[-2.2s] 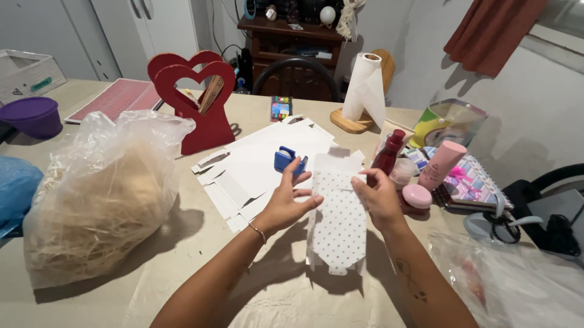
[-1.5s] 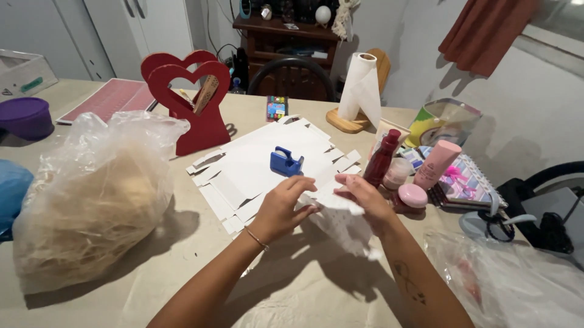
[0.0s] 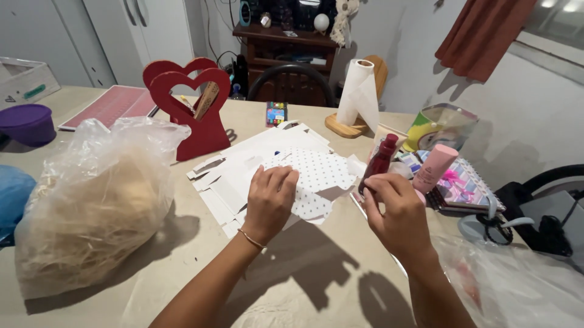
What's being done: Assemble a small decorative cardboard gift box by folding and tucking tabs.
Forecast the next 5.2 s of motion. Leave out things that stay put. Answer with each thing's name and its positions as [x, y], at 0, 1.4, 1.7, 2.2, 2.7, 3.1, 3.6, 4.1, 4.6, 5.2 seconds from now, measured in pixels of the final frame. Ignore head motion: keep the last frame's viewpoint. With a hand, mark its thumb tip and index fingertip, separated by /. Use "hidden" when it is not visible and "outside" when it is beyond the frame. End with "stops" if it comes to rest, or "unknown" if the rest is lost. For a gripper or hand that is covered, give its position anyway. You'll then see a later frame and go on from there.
white polka-dot gift box: [315, 180] [315, 188] [321, 199] [322, 211] [323, 212] [321, 208] [311, 186] [314, 198] [320, 210] [319, 222]
left hand: [294, 181]/[298, 173] [302, 191]/[304, 186] [314, 204]/[315, 200] [326, 220]/[328, 213] [332, 225]/[336, 216] [332, 223]/[338, 213] [301, 189]/[290, 180] [323, 209]/[299, 177] [327, 215]/[309, 173] [314, 231]/[317, 205]
right hand: [365, 189]/[365, 185] [330, 215]/[322, 206] [329, 238]/[319, 217] [317, 242]/[311, 232] [321, 239]/[323, 230] [322, 250]/[324, 240] [345, 203]/[335, 191] [338, 197]/[343, 172] [343, 194]/[347, 191] [342, 219]/[349, 214]

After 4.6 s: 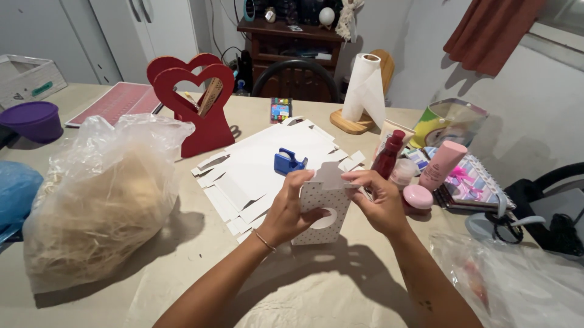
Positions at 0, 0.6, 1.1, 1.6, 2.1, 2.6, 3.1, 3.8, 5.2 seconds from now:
white polka-dot gift box: [322, 208] [321, 219] [329, 210] [326, 218] [325, 218] [324, 218] [327, 214] [330, 216] [334, 221]
left hand: [329, 213]/[311, 170] [316, 228]/[319, 203] [321, 221]/[323, 187] [324, 223]/[322, 195] [324, 215]/[316, 198] [323, 220]/[313, 193] [323, 224]/[321, 184] [322, 227]/[317, 191] [326, 219]/[314, 212]
right hand: [345, 191]/[350, 189] [344, 217]/[351, 211] [351, 201]/[358, 185] [350, 187]/[342, 177] [341, 196]/[340, 176] [336, 210]/[336, 201] [334, 219]/[335, 197] [345, 215]/[341, 202] [345, 210]/[337, 203]

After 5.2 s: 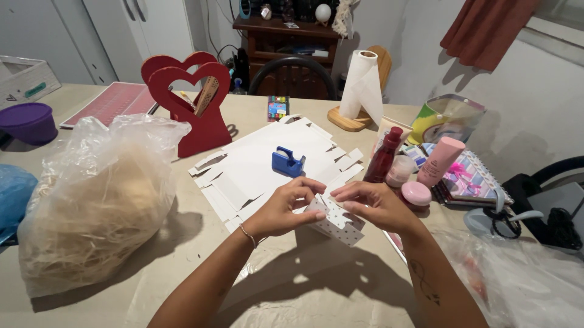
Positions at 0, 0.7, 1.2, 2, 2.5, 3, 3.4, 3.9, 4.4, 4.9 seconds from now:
white polka-dot gift box: [332, 218] [324, 215] [325, 215] [330, 211] [330, 199] [324, 196] [324, 196] [328, 197] [328, 197] [329, 179]
left hand: [324, 216]/[312, 210] [320, 199]/[311, 198] [326, 211]/[323, 197] [328, 207]/[323, 202] [340, 229]/[317, 177] [326, 215]/[323, 176] [325, 213]/[327, 180] [326, 216]/[326, 178] [322, 218]/[335, 184] [324, 207]/[339, 190]
right hand: [343, 207]/[335, 200] [343, 217]/[346, 213] [344, 206]/[344, 204] [342, 195]/[345, 189] [343, 193]/[344, 180] [337, 204]/[338, 183] [337, 197]/[340, 181] [345, 188]/[343, 173] [338, 199]/[343, 183] [355, 173]/[343, 176]

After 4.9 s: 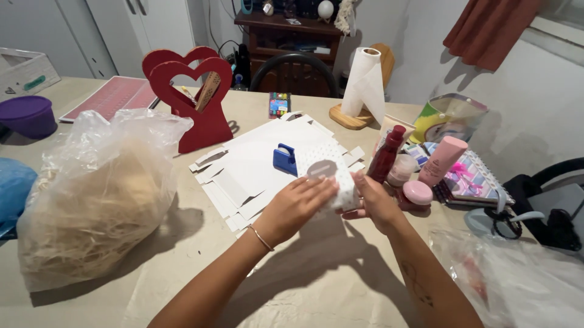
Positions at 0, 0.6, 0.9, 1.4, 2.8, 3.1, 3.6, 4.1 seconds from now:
white polka-dot gift box: [328, 177] [337, 162] [342, 160] [336, 187] [333, 198] stops
left hand: [323, 205]/[339, 187] [324, 205]/[322, 161] [316, 198]/[324, 169] [316, 218]/[313, 179] [307, 221]/[310, 192] [311, 221]/[309, 173] [334, 203]/[323, 179] [326, 187]/[317, 184]
right hand: [355, 171]/[343, 173] [351, 177]/[340, 183] [344, 189]/[339, 183] [330, 218]/[327, 191] [357, 192]/[356, 181] [353, 198]/[350, 189] stops

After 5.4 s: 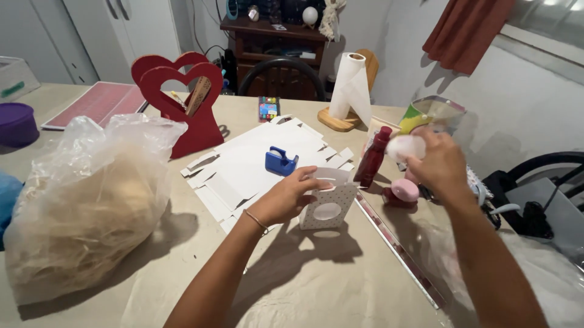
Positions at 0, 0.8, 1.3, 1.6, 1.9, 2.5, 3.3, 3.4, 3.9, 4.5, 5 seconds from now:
small pale pink cosmetic jar: [405, 149] [328, 177] hidden hidden hidden hidden [325, 213] stops
left hand: [315, 198]/[327, 187] [320, 199]/[329, 194] [320, 197]/[326, 192] [310, 209]/[306, 154] [304, 226]/[309, 195] [303, 228]/[307, 196] [313, 220]/[305, 181] [315, 211]/[302, 179] [320, 188]/[306, 175] [317, 183]/[317, 184] [310, 179]/[311, 177]
right hand: [405, 159]/[412, 133] [331, 192]/[325, 168] [329, 195]/[324, 188] [325, 192]/[319, 190] [324, 199]/[321, 197] [327, 193]/[331, 193] [368, 164]/[362, 154] [371, 183]/[368, 169] [338, 192]/[343, 179] [334, 202]/[334, 177] [339, 178]/[337, 180]

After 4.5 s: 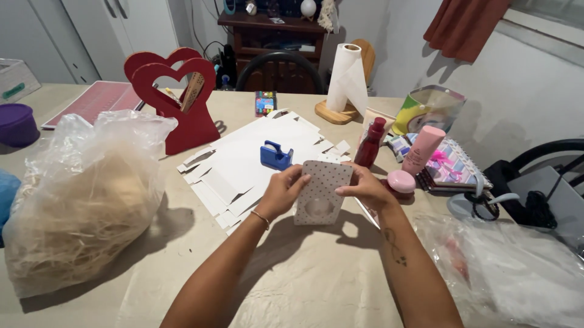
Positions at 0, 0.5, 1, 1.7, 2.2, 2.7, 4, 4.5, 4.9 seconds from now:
white polka-dot gift box: [321, 192] [318, 192] [320, 204] [320, 204] [316, 188] [318, 192] stops
small pale pink cosmetic jar: [318, 209] [317, 207] [322, 220] [322, 220] [314, 205] stops
left hand: [312, 176]/[312, 176] [305, 171]/[306, 169] [301, 172]/[302, 174] [301, 171]/[302, 175] [301, 164]/[302, 165] [302, 173]/[305, 172] [304, 173]/[305, 172] [304, 173]/[306, 173] [308, 170]/[309, 155]
right hand: [328, 194]/[329, 169] [335, 171]/[332, 172] [331, 170]/[334, 176] [332, 170]/[334, 176] [335, 167]/[333, 170] [334, 181]/[334, 177] [336, 179]/[337, 176] [335, 179]/[336, 177] [381, 151]/[386, 145]

